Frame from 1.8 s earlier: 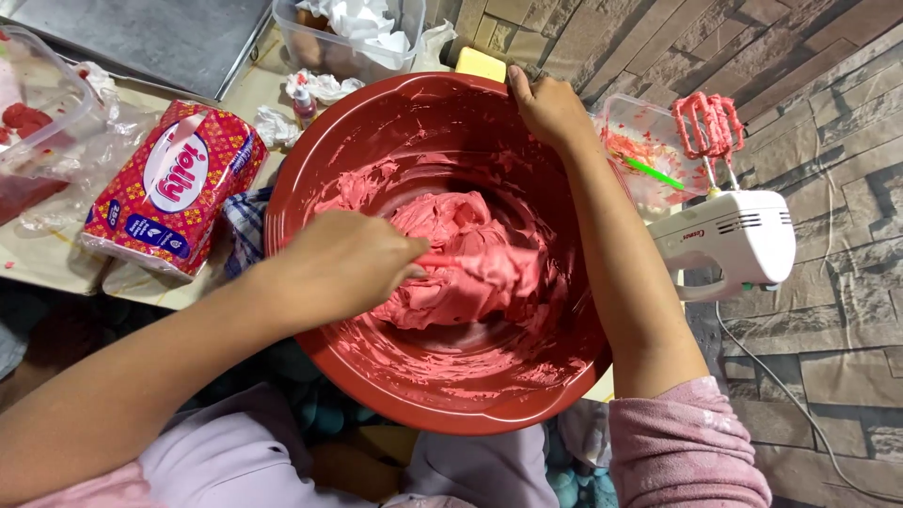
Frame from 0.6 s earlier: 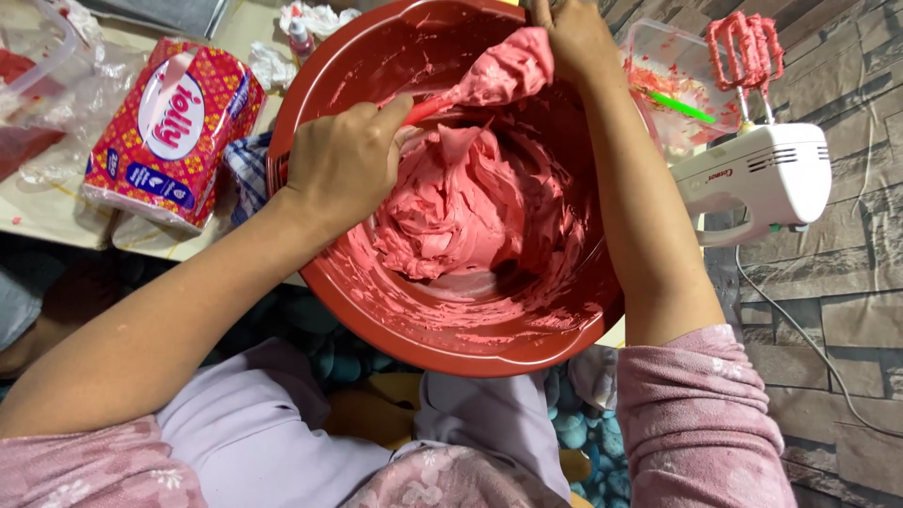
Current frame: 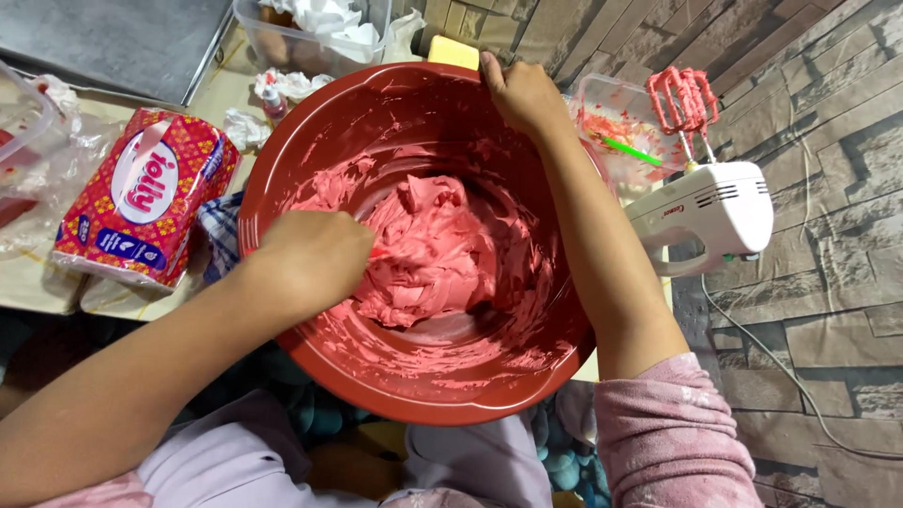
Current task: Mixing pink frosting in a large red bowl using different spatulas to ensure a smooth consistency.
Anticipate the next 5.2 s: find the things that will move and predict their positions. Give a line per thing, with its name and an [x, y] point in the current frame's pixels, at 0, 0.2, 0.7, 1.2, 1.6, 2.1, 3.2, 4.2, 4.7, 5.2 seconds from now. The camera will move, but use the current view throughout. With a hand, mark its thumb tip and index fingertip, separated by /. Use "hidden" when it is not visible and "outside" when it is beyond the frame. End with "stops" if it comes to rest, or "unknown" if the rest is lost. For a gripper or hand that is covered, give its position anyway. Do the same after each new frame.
red spatula: [377, 253] [319, 246] [338, 242] [384, 246] [404, 237] [394, 212] [384, 254] [399, 261] [344, 221] [355, 207]
left hand: [330, 251]/[344, 265] [244, 249]/[265, 272] [311, 233]/[309, 235] [364, 254]/[380, 254] [397, 247]/[396, 260] [388, 231]/[376, 244] [341, 261]/[348, 274] [348, 260]/[356, 282] [305, 214]/[309, 240] [324, 209]/[331, 211]

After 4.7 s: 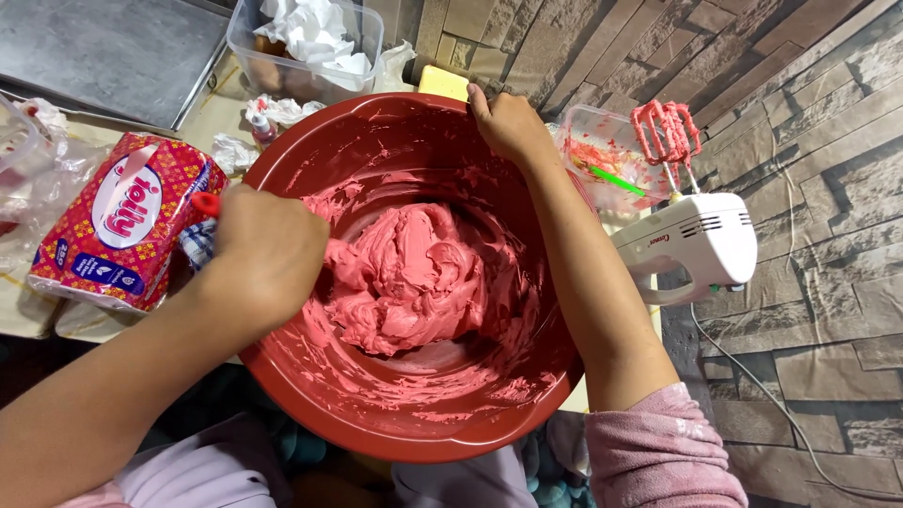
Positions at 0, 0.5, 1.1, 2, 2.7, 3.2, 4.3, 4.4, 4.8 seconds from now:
red spatula: [325, 250] [338, 233] [364, 223] [391, 257] [371, 224] [367, 208] [358, 221] [322, 245] [399, 291]
left hand: [284, 242]/[288, 268] [306, 235]/[314, 238] [346, 220]/[359, 233] [363, 235]/[375, 251] [368, 210]/[362, 222] [342, 200]/[337, 226] [401, 245]/[392, 267] [379, 269]/[371, 294] [403, 309]/[362, 321]

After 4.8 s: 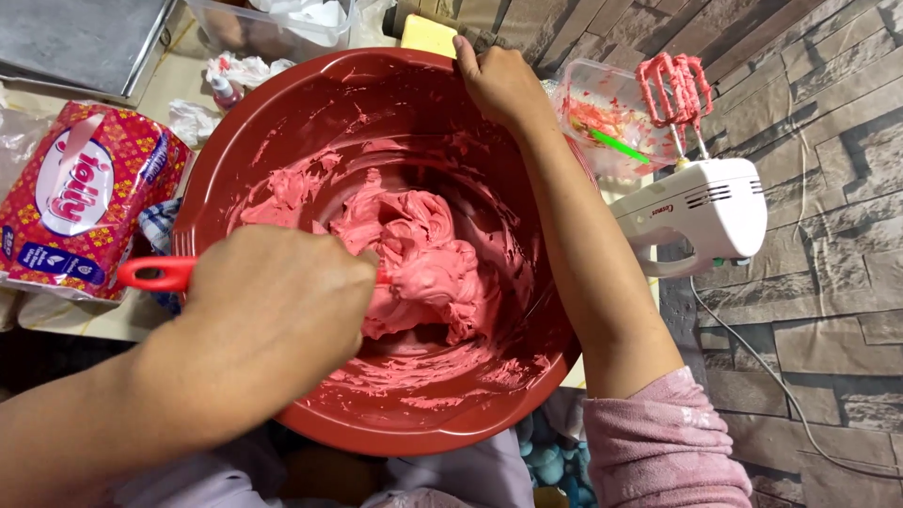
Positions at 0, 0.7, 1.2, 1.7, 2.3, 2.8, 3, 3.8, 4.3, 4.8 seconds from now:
red spatula: [375, 274] [330, 270] [302, 246] [308, 268] [270, 179] [335, 198] [330, 204] [365, 250] [292, 276] [240, 244]
left hand: [380, 293]/[336, 307] [394, 290]/[373, 300] [254, 239]/[269, 258] [278, 264]/[278, 263] [321, 219]/[315, 236] [326, 206]/[307, 231] [345, 228]/[315, 198] [311, 263]/[324, 274] [233, 283]/[244, 304] [291, 281]/[297, 299]

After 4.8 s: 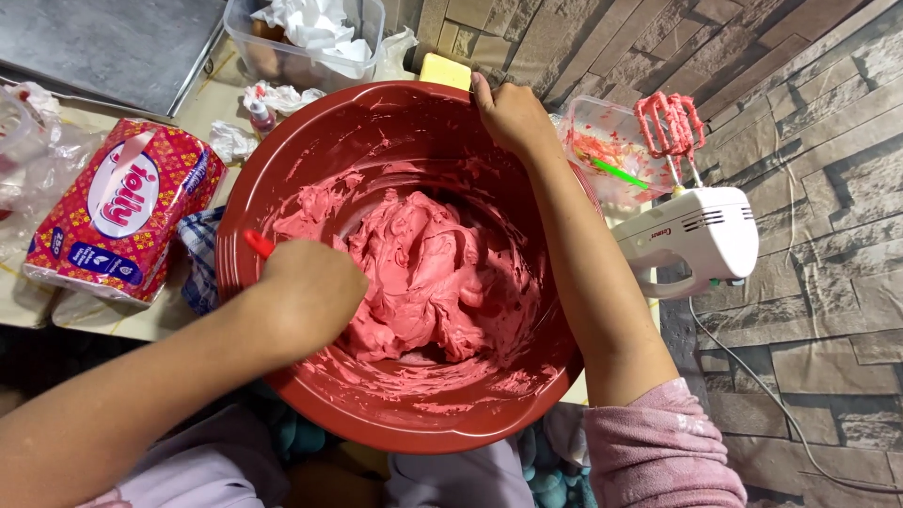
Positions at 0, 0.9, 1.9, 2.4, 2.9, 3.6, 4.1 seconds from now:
red spatula: [272, 253] [375, 232] [364, 260] [307, 225] [366, 192] [235, 280] [273, 207]
left hand: [316, 288]/[320, 307] [342, 243]/[360, 242] [343, 260]/[336, 287] [250, 218]/[253, 238] [327, 192]/[335, 199] [319, 285]/[333, 317] [328, 229]/[330, 242]

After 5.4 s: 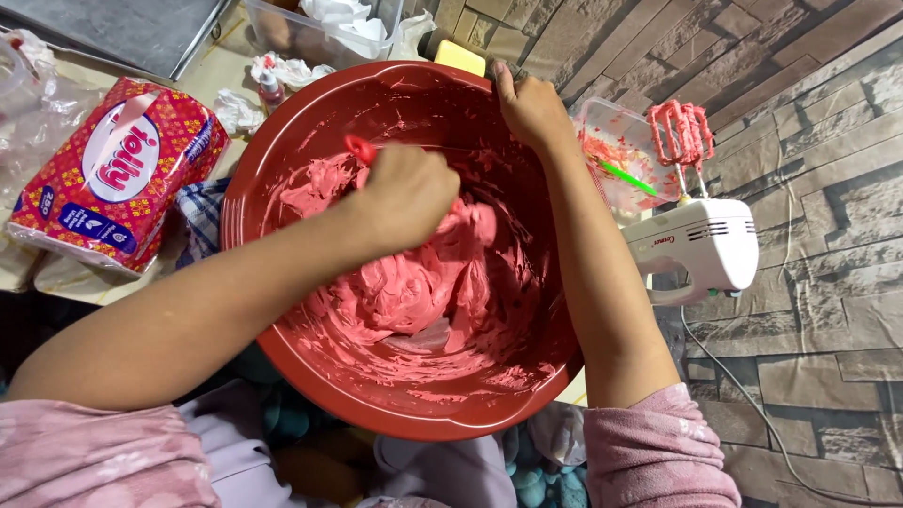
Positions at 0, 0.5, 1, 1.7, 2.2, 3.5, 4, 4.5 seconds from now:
red spatula: [375, 158] [253, 145] [236, 169] [423, 165] [422, 153] [408, 275] [295, 181] [351, 218]
left hand: [410, 195]/[413, 215] [324, 187]/[332, 195] [300, 195]/[314, 200] [399, 146]/[405, 158] [455, 196]/[452, 207] [346, 266]/[366, 284] [352, 214]/[351, 226] [306, 209]/[340, 224]

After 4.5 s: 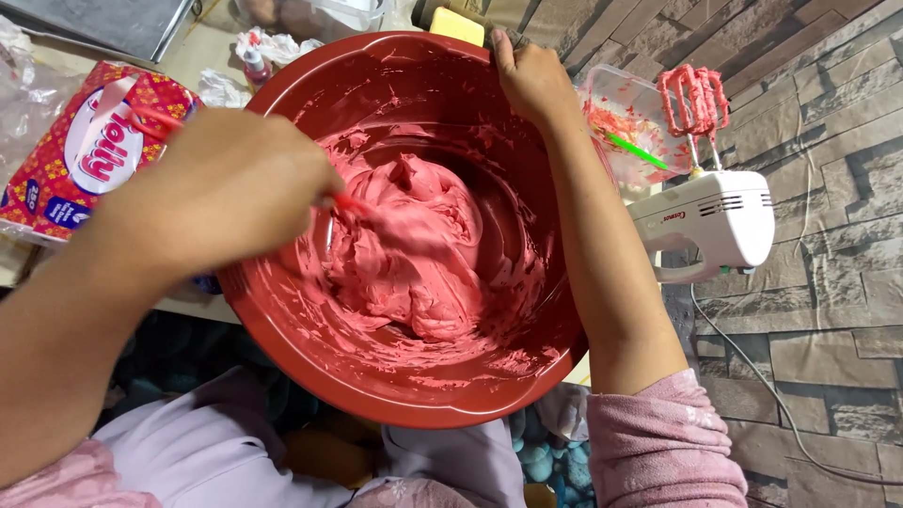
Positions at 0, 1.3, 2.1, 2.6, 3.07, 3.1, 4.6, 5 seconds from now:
red spatula: [339, 202] [431, 237] [302, 143] [387, 151] [447, 235] [444, 242] [316, 233] [381, 270]
left hand: [289, 193]/[329, 208] [386, 226]/[395, 240] [274, 147]/[262, 161] [366, 132]/[370, 150] [412, 212]/[398, 239] [407, 220]/[396, 247] [270, 231]/[285, 259] [342, 289]/[333, 296]

